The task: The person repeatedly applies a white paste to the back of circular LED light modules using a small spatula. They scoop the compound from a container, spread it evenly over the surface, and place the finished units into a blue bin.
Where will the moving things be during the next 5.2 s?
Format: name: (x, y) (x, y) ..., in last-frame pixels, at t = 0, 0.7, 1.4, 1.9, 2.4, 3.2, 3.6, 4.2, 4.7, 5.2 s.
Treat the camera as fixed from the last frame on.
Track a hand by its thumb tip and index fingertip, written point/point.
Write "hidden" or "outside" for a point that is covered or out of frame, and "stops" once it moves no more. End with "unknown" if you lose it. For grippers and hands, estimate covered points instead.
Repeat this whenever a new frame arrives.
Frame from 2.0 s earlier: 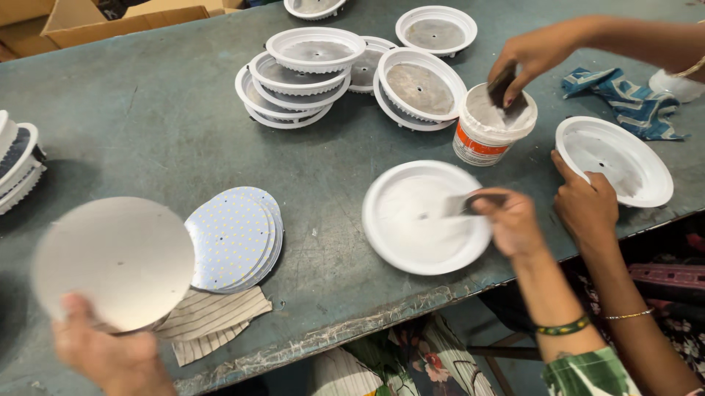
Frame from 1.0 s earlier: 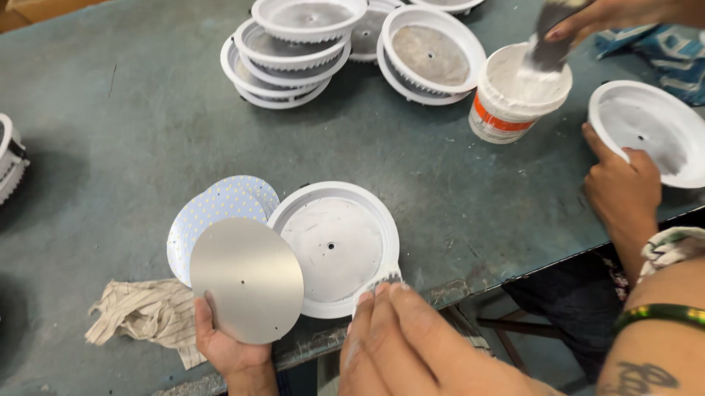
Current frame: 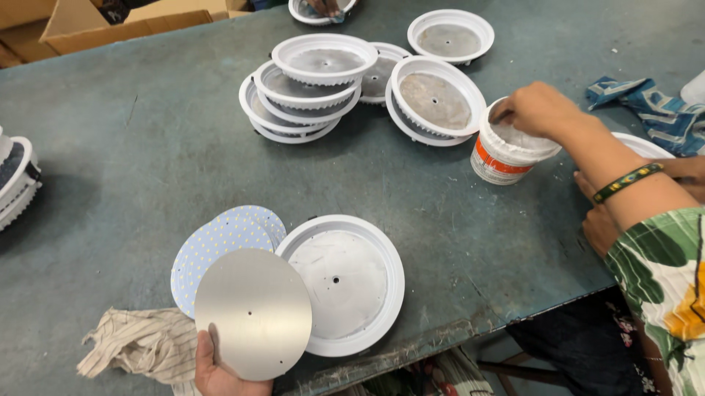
round LED board with metal back: (252, 314) (260, 307) (342, 312) (343, 341) (360, 352) (347, 359) (342, 356) (346, 369) (345, 348) (354, 349)
small metal spatula: (501, 119) (539, 118) (319, 301) (336, 315) (338, 318) (326, 361) outside (372, 337) (382, 388) (366, 345)
left hand: (204, 332)/(226, 300) (207, 336)/(233, 298) (279, 325)/(320, 293) (268, 359)/(318, 316) (308, 363)/(318, 302) (295, 368)/(309, 303) (283, 367)/(298, 308) (277, 383)/(301, 319) (296, 379)/(298, 314) (294, 377)/(306, 311)
right hand: (510, 122)/(495, 119) (538, 126)/(527, 117) (356, 297)/(331, 291) (373, 332)/(343, 327) (378, 329)/(352, 316) (377, 361)/(343, 356) outside (409, 338)/(383, 345) (423, 373)/(393, 366) (406, 337)/(379, 337)

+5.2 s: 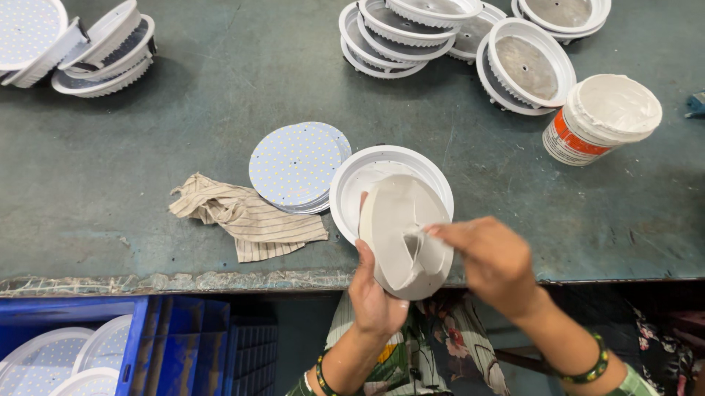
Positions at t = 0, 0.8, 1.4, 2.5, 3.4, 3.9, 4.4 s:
round LED board with metal back: (407, 235) (402, 238) (389, 233) (393, 217) (395, 222) (405, 230) (411, 242)
small metal spatula: (419, 234) (403, 241) (427, 229) (415, 244) (418, 272) (403, 271) (402, 195)
left hand: (355, 239)/(370, 199) (356, 241)/(367, 202) (341, 236)/(357, 196) (353, 222)/(360, 188) (346, 224)/(352, 186) (361, 228)/(364, 188) (367, 242)/(373, 197)
right hand: (455, 238)/(434, 227) (439, 259)/(416, 242) (454, 239)/(440, 224) (446, 257)/(426, 241) (454, 283)/(433, 269) (439, 278)/(418, 264) (428, 207)/(414, 193)

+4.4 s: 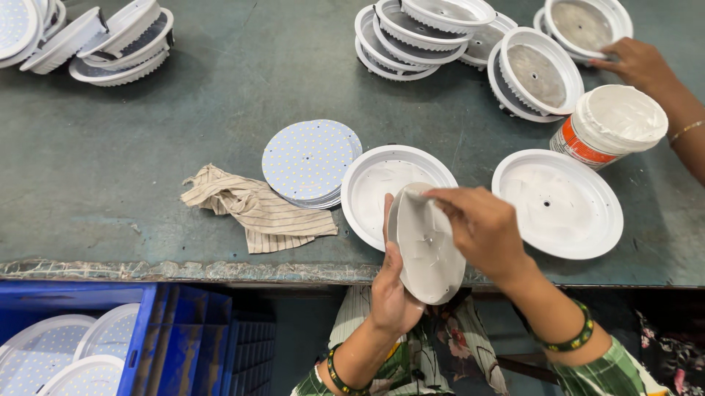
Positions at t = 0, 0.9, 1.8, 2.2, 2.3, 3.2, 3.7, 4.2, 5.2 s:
round LED board with metal back: (426, 242) (423, 245) (435, 256) (426, 253) (428, 251) (432, 247) (434, 249) (402, 217) (403, 194)
small metal spatula: (419, 196) (403, 290) (474, 222) (478, 254) (476, 266) (437, 217) (463, 221) (503, 234) (536, 254)
left hand: (384, 240)/(389, 197) (366, 226)/(392, 192) (374, 235)/(420, 224) (368, 231)/(413, 217) (369, 230)/(413, 217) (380, 232)/(418, 214) (376, 232)/(412, 209) (346, 193)/(384, 180) (420, 240)/(424, 211)
right hand: (444, 209)/(431, 194) (444, 300)/(419, 286) (499, 230)/(477, 221) (512, 261)/(488, 253) (510, 262)/(487, 251) (466, 228)/(449, 213) (485, 232)/(473, 218) (527, 253)/(516, 234) (539, 257)/(539, 241)

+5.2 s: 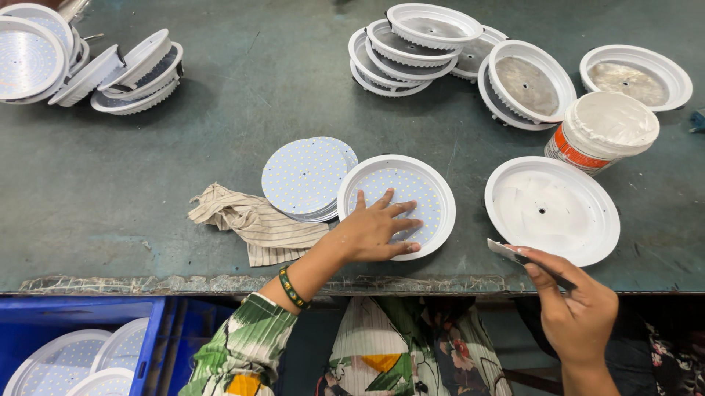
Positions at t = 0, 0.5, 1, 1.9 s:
round LED board with metal back: (397, 207) (389, 212) (176, 187) hidden
small metal spatula: (524, 261) (546, 262) (522, 262) (625, 201)
white round lamp housing: (397, 207) (388, 211) (172, 185) (110, 165)
left hand: (415, 251)/(418, 223) (377, 257)/(391, 248) (191, 221)/(193, 198) (356, 215)/(340, 164)
right hand: (528, 263)/(527, 248) (558, 263)/(554, 248) (538, 266)/(535, 254) (637, 199)/(639, 189)

